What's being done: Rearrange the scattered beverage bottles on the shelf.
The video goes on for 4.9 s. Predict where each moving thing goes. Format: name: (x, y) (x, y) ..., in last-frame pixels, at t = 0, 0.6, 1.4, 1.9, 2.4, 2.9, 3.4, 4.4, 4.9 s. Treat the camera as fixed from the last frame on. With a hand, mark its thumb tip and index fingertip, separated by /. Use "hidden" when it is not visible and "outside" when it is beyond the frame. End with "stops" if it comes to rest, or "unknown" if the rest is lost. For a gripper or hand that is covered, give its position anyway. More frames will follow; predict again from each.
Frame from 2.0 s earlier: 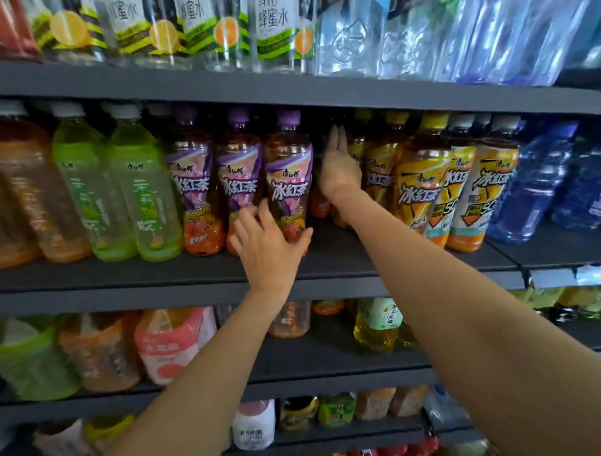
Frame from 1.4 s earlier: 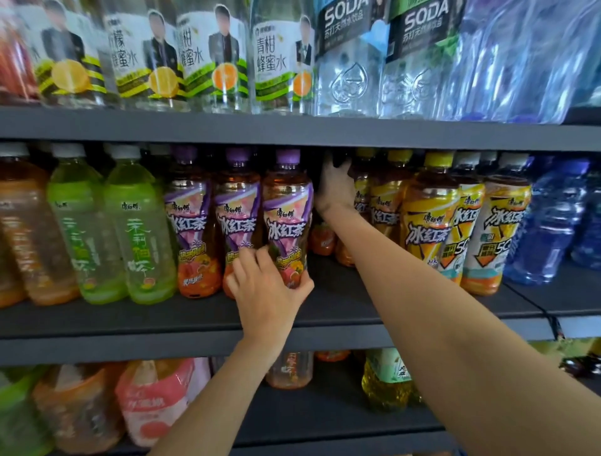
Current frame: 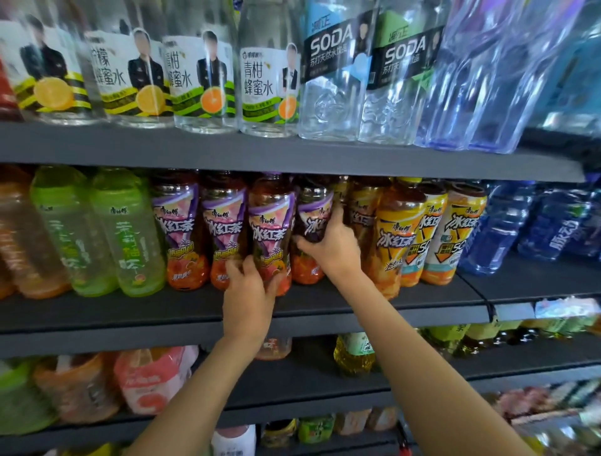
purple-label iced tea bottle: (311, 226) (330, 232) (321, 233) (335, 233) (308, 211) (310, 208) (310, 205) hidden hidden
yellow-label iced tea bottle: (395, 237) (395, 237) (395, 237) (395, 237) (395, 237) (395, 237) (395, 237) (351, 229) (323, 231)
yellow-label iced tea bottle: (364, 214) (364, 214) (364, 214) (364, 214) (364, 214) (364, 214) (364, 214) (378, 220) (364, 221)
left hand: (280, 268)/(251, 248) (284, 260)/(256, 250) (238, 248)/(211, 235) (292, 262)/(252, 238) (278, 260)/(253, 243) (277, 261)/(250, 240) (276, 264)/(251, 243) (355, 254)/(325, 233) (325, 248)/(301, 241)
right hand: (294, 234)/(331, 201) (308, 245)/(341, 236) (296, 246)/(331, 242) (317, 261)/(348, 248) (306, 234)/(320, 218) (303, 233)/(296, 231) (307, 227)/(303, 228) (345, 268)/(351, 258) (347, 245)/(371, 237)

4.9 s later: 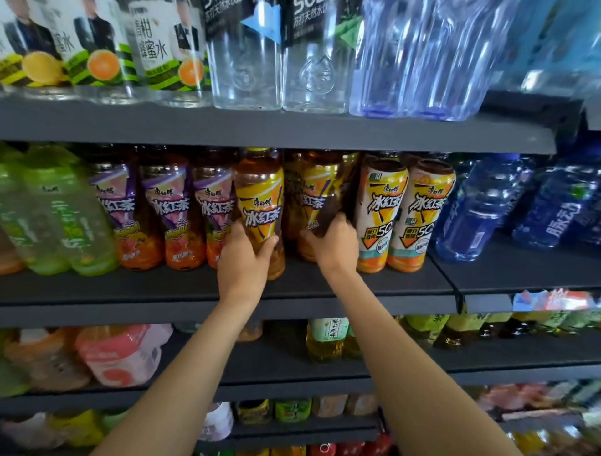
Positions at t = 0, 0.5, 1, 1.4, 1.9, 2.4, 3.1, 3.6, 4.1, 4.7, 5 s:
yellow-label iced tea bottle: (260, 212) (252, 215) (261, 219) (328, 217) (333, 216) (336, 214) (335, 210) (335, 210) (338, 209) (353, 207) (352, 210)
yellow-label iced tea bottle: (319, 202) (283, 197) (301, 203) (295, 204) (295, 204) (295, 204) (295, 204) (295, 204) (293, 202) (313, 206) (317, 210)
white-and-yellow iced tea bottle: (379, 212) (379, 212) (379, 212) (379, 212) (379, 206) (380, 209) (381, 207) (397, 208) stops
white-and-yellow iced tea bottle: (420, 213) (420, 213) (420, 213) (420, 213) (420, 213) (420, 213) (422, 210) (437, 209) (439, 214) stops
left hand: (272, 230)/(249, 223) (269, 236)/(235, 222) (276, 242)/(248, 226) (330, 242)/(304, 219) (335, 260)/(311, 234) (338, 253)/(311, 233) (389, 242)/(355, 217) (392, 242)/(371, 219) (311, 236)/(280, 213) (322, 238)/(288, 223) (225, 245)/(204, 231)
right hand: (303, 227)/(333, 220) (271, 230)/(294, 220) (285, 234)/(309, 225) (331, 245)/(338, 226) (345, 231)/(357, 229) (359, 238)/(393, 235) (395, 241)/(427, 233) (415, 240)/(445, 236) (323, 234)/(349, 222) (344, 233)/(367, 220) (232, 241)/(259, 217)

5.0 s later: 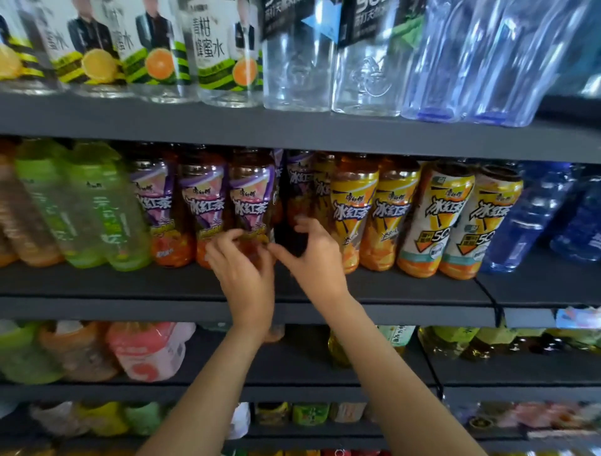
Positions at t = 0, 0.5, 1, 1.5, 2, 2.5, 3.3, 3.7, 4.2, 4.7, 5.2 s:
purple-label iced tea bottle: (160, 207) (160, 207) (160, 207) (160, 207) (195, 207) (249, 211) stops
purple-label iced tea bottle: (205, 207) (208, 204) (216, 209) (250, 211) (293, 208) (293, 207) (288, 210) stops
purple-label iced tea bottle: (253, 205) (299, 205) (292, 196) (288, 184) hidden hidden hidden hidden hidden hidden hidden
purple-label iced tea bottle: hidden hidden hidden (188, 192) (188, 192) (188, 192) (203, 195) (198, 198) (104, 220) (109, 218) (120, 217)
purple-label iced tea bottle: hidden hidden hidden hidden hidden (177, 185) (177, 185) (177, 185) (177, 185) (190, 179) (209, 190)
left hand: (261, 246)/(242, 231) (230, 230)/(186, 213) (228, 230)/(195, 213) (250, 249)/(225, 216) (209, 227)/(180, 222) (260, 235)/(231, 214) (152, 234)/(156, 209) (122, 238)/(122, 223) (138, 240)/(121, 230) (136, 243)/(124, 228) (143, 242)/(132, 227)
right hand: (269, 243)/(295, 219) (283, 222)/(315, 206) (282, 217)/(307, 206) (225, 234)/(260, 213) (274, 227)/(308, 216) (279, 230)/(309, 218) (202, 218)/(232, 203) (202, 223)/(228, 210) (176, 236)/(172, 225) (184, 200)/(197, 202) (201, 215)/(225, 211)

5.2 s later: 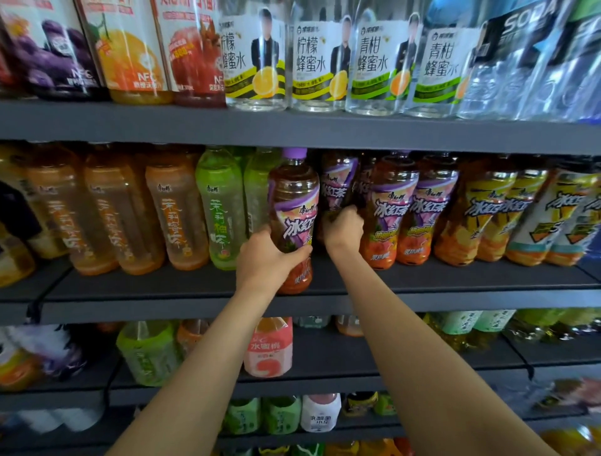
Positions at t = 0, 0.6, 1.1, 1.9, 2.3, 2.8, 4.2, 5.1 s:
purple-label iced tea bottle: (294, 219) (337, 211) (341, 209) (339, 207) (338, 208) (344, 210) stops
white-and-yellow iced tea bottle: (549, 212) (549, 212) (549, 212) (549, 212) (549, 212) (549, 212) (538, 212) (537, 210)
left hand: (309, 242)/(286, 229) (350, 230)/(322, 218) (353, 250)/(326, 228) (348, 246)/(319, 227) (347, 246)/(320, 228) (485, 247)/(453, 218) (518, 234)/(480, 212) (544, 244)/(509, 225)
right hand: (328, 216)/(345, 212) (387, 237)/(410, 224) (368, 245)/(390, 236) (408, 236)/(438, 229) (404, 246)/(423, 236) (515, 227)/(525, 223) (528, 234)/(547, 230) (557, 240)/(577, 238)

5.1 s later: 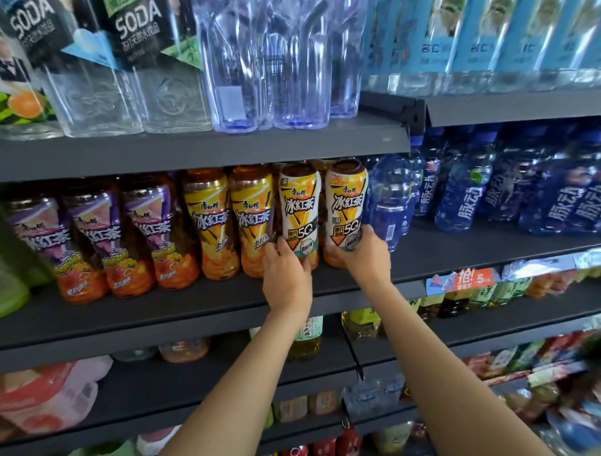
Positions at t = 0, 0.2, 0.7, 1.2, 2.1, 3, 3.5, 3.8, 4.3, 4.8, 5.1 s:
white-and-yellow iced tea bottle: (345, 211) (340, 212) (338, 212) (340, 226) (340, 226) (340, 226) (340, 226) (340, 226) hidden hidden hidden
green tea bottle: outside outside outside outside outside outside (13, 252) (16, 251) outside outside outside
left hand: (306, 250)/(278, 232) (302, 250)/(278, 235) (294, 260)/(278, 245) (81, 296)/(62, 278) outside outside outside outside outside outside outside
right hand: (327, 243)/(354, 236) (321, 245)/(349, 238) (321, 248)/(351, 233) (133, 255)/(143, 244) outside/(2, 272) outside/(26, 246) outside/(27, 255) outside/(31, 261) outside/(21, 262) outside/(11, 263) outside/(22, 266)

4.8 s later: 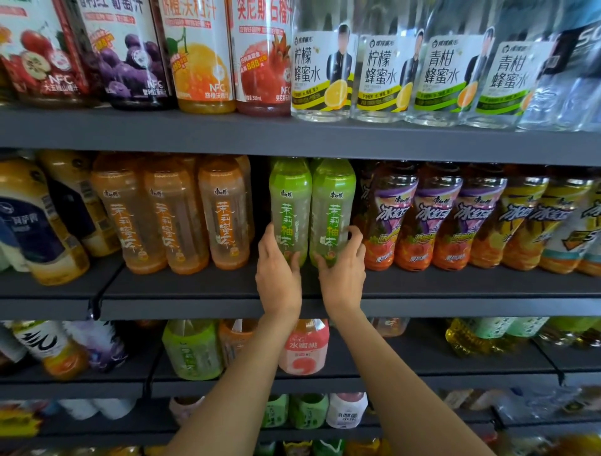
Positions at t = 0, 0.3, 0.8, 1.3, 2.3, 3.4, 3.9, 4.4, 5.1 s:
left hand: (295, 251)/(270, 221) (295, 251)/(270, 222) (297, 252)/(265, 228) (183, 242)/(149, 221) (129, 243)/(98, 219) (156, 208)/(108, 170) (155, 209)/(121, 180) (90, 240)/(65, 210) (14, 244)/(17, 218)
right hand: (320, 254)/(345, 227) (319, 254)/(347, 231) (318, 252)/(349, 234) (206, 248)/(243, 227) (203, 235)/(231, 224) (212, 220)/(261, 197) (207, 228)/(240, 215) (153, 229)/(179, 213) (32, 253)/(69, 235)

